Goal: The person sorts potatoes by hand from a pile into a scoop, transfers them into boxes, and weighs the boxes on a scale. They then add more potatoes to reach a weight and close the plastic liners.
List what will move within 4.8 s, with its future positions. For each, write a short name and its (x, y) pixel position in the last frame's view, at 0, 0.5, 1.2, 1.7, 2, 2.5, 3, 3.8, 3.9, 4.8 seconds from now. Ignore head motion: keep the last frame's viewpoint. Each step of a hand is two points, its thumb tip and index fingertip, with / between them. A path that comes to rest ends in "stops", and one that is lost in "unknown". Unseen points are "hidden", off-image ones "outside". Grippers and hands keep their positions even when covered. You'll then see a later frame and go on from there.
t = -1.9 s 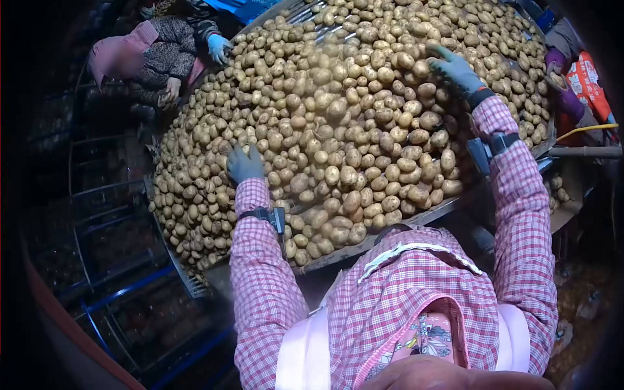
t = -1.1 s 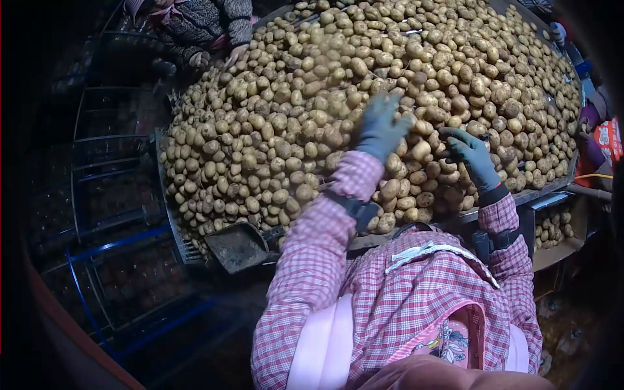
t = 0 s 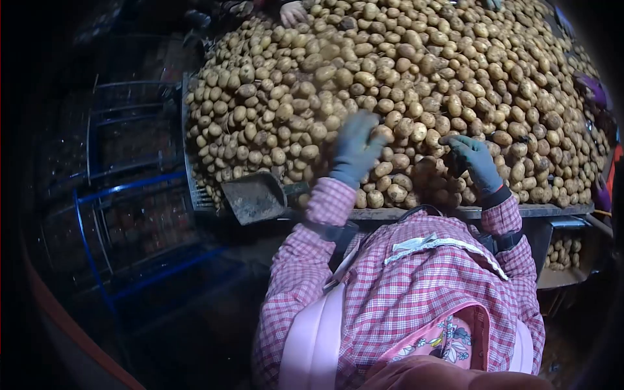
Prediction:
metal scoop with green handle: (255, 198) (259, 197) (349, 176) (476, 171) (481, 171) (498, 158) (499, 150) (506, 146) (506, 145) (500, 148)
small oval yellow potato: hidden hidden hidden hidden (425, 139) (491, 180) (507, 162) (511, 166) (507, 167) (497, 172)
left hand: (382, 138)/(375, 120) (246, 198)/(238, 196) (325, 158)/(326, 149) (370, 159)/(376, 150) (428, 147)/(427, 131) (352, 131)/(353, 126) (429, 117)/(426, 97) (422, 121)/(417, 111) (421, 136)/(413, 134) (422, 105)/(422, 97)
right hand: (453, 142)/(444, 140) (412, 155)/(406, 151) (394, 193)/(391, 183) (498, 215)/(493, 205) (498, 215)/(492, 209) (504, 206)/(498, 208) (508, 194)/(502, 197) stops

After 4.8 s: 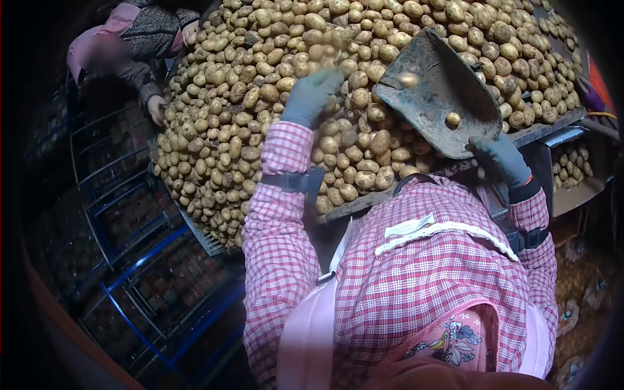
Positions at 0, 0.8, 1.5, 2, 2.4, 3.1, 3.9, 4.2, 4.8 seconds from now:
metal scoop with green handle: (441, 95) (438, 92) (437, 97) (437, 103) (442, 103) (443, 101) (450, 105) (453, 104) (453, 99)
small oval yellow potato: (452, 120) (453, 125) (454, 129) (455, 135) (456, 136) (458, 134) (463, 139) (465, 138) (465, 133)
small round yellow potato: (409, 80) (451, 112) (451, 117) (451, 121) (454, 123) (457, 120) (463, 125) (465, 125) (465, 120)
small round yellow potato: hidden hidden hidden (438, 120) (444, 115) (446, 113) (453, 118) (456, 116) (456, 112)
left hand: (342, 88)/(342, 78) (328, 118)/(324, 113) (317, 78)/(317, 74) (338, 91)/(332, 87) (341, 71)/(336, 73) (344, 48)/(346, 44) (339, 68)/(339, 66) (359, 53)/(362, 42) (368, 42)/(368, 33)
right hand: (477, 138)/(471, 139) (473, 137)/(469, 141) (475, 142)/(470, 143) (476, 149)/(470, 145) (478, 147)/(471, 150) (479, 149)/(473, 154) (484, 153)/(478, 156) (485, 151)/(480, 155) (485, 147)/(480, 148)

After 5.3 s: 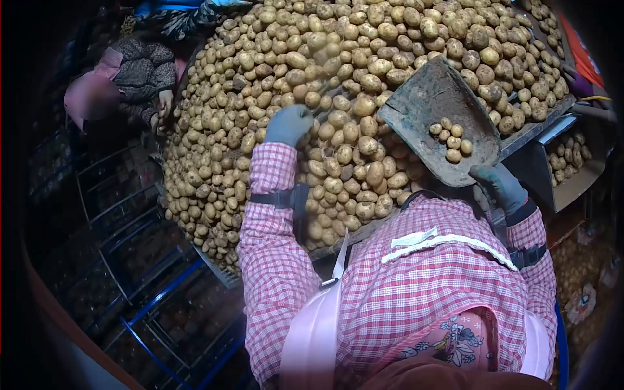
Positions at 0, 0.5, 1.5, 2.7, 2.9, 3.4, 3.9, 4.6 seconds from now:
metal scoop with green handle: (441, 121) (455, 115) (446, 115) (479, 119) (478, 117) (487, 122) (484, 121) (475, 124)
small oval yellow potato: (453, 156) (465, 150) (458, 151) (478, 157) (477, 157) (483, 160) (482, 158) (477, 164)
small round yellow potato: (453, 142) (466, 137) (458, 137) (483, 150) (482, 149) (489, 154) (487, 152) (482, 157)
small round yellow potato: (445, 136) (458, 128) (449, 129) hidden hidden hidden hidden hidden
small round yellow potato: (435, 129) (450, 121) (441, 122) (472, 120) (472, 119) (481, 125) (478, 123) (469, 129)
small brownish potato: hidden hidden hidden hidden hidden hidden (393, 102) (475, 149)
left hand: (311, 120)/(310, 119) (344, 131)/(342, 123) (353, 95)/(350, 80) (363, 129)/(363, 120) (420, 127)/(421, 109) (399, 97)/(393, 83) (385, 97)/(394, 96) (373, 82)/(369, 71)
right hand: (476, 168)/(471, 176) (484, 162)/(479, 173) (477, 162)/(475, 171) (499, 166)/(492, 176) (498, 164)/(492, 176) (502, 167)/(499, 185) (501, 164)/(498, 181) (496, 168)/(492, 178)

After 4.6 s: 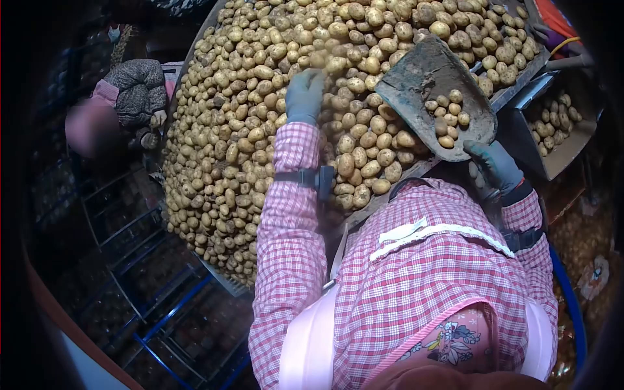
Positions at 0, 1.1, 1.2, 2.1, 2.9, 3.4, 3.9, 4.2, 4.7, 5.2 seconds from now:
metal scoop with green handle: (437, 98) (436, 91) (438, 92) (436, 89) (434, 86) (433, 86) (431, 85) (423, 81) stops
small oval yellow potato: (447, 141) (445, 134) (445, 136) (444, 131) (443, 128) (441, 128) (440, 128) (434, 124) stops
left hand: (325, 78)/(322, 69) (328, 88)/(321, 83) (332, 80)/(331, 77) (313, 88)/(308, 85) (334, 55)/(329, 48) (335, 53)/(332, 41) (335, 53)/(328, 39) (343, 38)/(333, 26) (324, 65)/(320, 64) (309, 50)/(307, 44)
right hand: (469, 142)/(468, 155) (468, 136)/(466, 147) (469, 138)/(467, 151) (469, 133)/(466, 143) (466, 130)/(464, 139) (464, 129)/(462, 137) (463, 131)/(462, 142) (459, 127)/(457, 137) stops

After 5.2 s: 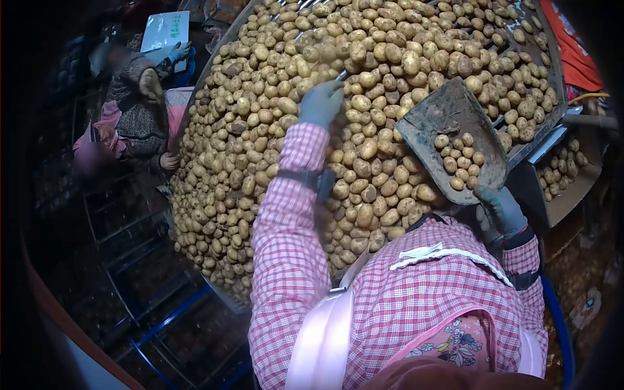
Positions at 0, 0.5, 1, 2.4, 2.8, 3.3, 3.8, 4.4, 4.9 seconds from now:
metal scoop with green handle: (451, 140) (455, 141) (452, 141) (445, 132) (446, 134) (441, 133) (442, 131) (453, 132) (495, 163)
small oval yellow potato: (456, 183) (459, 185) (456, 183) (452, 176) (451, 179) (446, 178) (447, 176) (455, 176) (485, 204)
left hand: (342, 93)/(340, 85) (287, 78)/(268, 73) (375, 74)/(339, 54) (334, 77)/(335, 63) (329, 64)/(326, 57) (347, 95)/(340, 90) (342, 90)/(333, 80) (338, 64)/(329, 61) (339, 82)/(333, 78)
right hand: (480, 188)/(476, 197) (482, 187)/(478, 195) (478, 188)/(474, 196) (474, 182)/(473, 192) (476, 184)/(473, 193) (469, 182)/(467, 184) (470, 180)/(467, 183) (477, 184)/(474, 199) (500, 211)/(492, 238)

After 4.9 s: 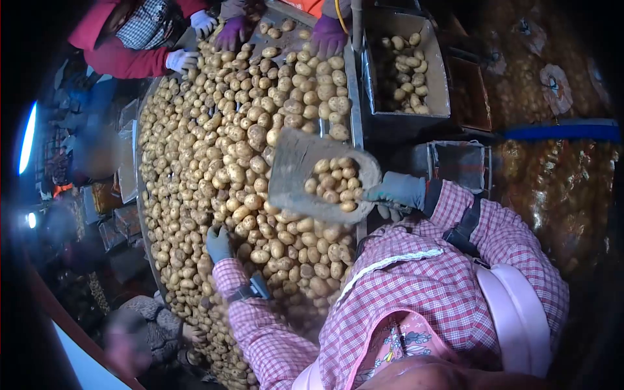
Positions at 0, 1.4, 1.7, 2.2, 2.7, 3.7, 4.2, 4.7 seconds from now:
metal scoop with green handle: (322, 177) (474, 24) outside outside (476, 69) (259, 373) outside outside
left hand: (224, 226)/(220, 226) (374, 147)/(374, 122) (369, 147)/(373, 122) (367, 148)/(372, 122) (376, 161)/(364, 140) (325, 324)/(306, 327) (327, 322)/(309, 326) outside
right hand: (363, 195)/(385, 212) (479, 48)/(472, 50) (425, 1)/(425, 5) (438, 19)/(442, 18) (489, 100)/(482, 102) (290, 358)/(287, 354) (313, 385)/(317, 378) (310, 356)/(308, 349)

